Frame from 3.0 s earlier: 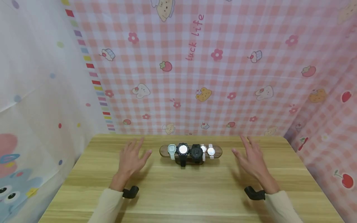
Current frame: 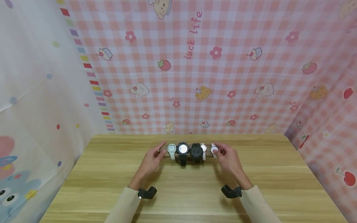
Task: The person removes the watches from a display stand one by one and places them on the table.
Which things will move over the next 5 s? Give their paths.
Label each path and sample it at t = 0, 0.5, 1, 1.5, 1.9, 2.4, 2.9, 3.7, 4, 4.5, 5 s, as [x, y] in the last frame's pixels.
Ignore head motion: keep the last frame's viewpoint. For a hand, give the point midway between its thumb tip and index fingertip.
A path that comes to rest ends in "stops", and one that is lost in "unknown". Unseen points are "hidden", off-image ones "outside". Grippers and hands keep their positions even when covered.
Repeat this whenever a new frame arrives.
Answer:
white round-faced watch with silver case: [214, 150] [218, 150] [223, 151] [226, 161] [224, 170] [221, 178] [218, 180] stops
right hand: [211, 146] [215, 145] [220, 146] [222, 156] [220, 165] [217, 172] [213, 174] [211, 175] [211, 172] [209, 156] [205, 148]

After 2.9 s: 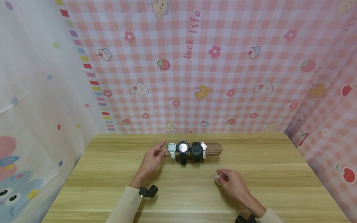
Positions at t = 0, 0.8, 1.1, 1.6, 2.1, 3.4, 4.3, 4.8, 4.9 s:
right hand: [213, 173] [211, 173] [211, 170] [209, 155] [205, 146] [202, 142] stops

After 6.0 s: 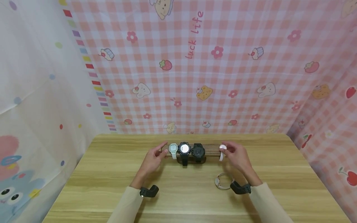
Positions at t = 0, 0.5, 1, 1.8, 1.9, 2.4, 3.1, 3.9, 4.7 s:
rose-gold watch with white strap: [223, 149] [225, 149] [217, 159] [203, 176] [202, 177] [200, 180] stops
right hand: [219, 145] [221, 145] [212, 155] [198, 173] [198, 173] [195, 177] [194, 178] [198, 148] [195, 148]

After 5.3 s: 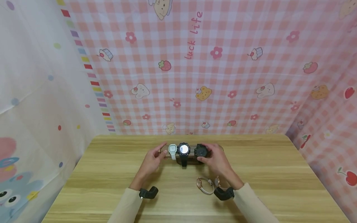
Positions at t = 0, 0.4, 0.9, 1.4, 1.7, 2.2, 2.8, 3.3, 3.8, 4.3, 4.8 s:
chunky black watch with dark face: [201, 152] [206, 152] [212, 152] [218, 151] [220, 151] [220, 151] [224, 151] [206, 160] [191, 171] [186, 178] [185, 180]
right hand: [197, 149] [202, 148] [208, 148] [213, 148] [216, 148] [217, 148] [219, 147] [201, 156] [187, 167] [181, 173] [180, 174]

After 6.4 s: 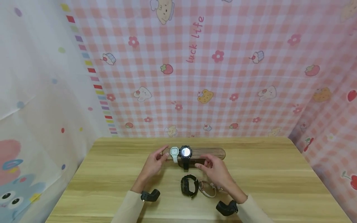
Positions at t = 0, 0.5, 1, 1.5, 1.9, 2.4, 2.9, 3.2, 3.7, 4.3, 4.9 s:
pale mint square digital watch: [175, 152] [175, 152] [175, 152] [175, 152] [175, 152] [174, 152] [174, 152] [173, 151] [169, 151] [161, 153] [166, 170]
left hand: [168, 147] [168, 147] [168, 147] [168, 147] [167, 146] [176, 149] [176, 149] [174, 149] [171, 149] [163, 151] [168, 167]
right hand: [196, 159] [214, 147] stops

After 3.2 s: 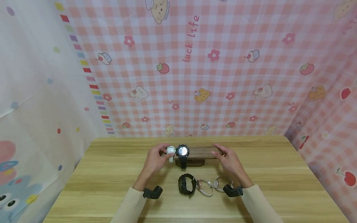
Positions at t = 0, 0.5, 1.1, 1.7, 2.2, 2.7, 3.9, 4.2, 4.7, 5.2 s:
pale mint square digital watch: [171, 151] [166, 151] [158, 153] [163, 169] [168, 178] [171, 181] [171, 185] stops
left hand: [172, 149] [168, 148] [161, 151] [165, 167] [169, 176] [173, 179] [172, 173] [173, 160] [178, 148] [183, 149]

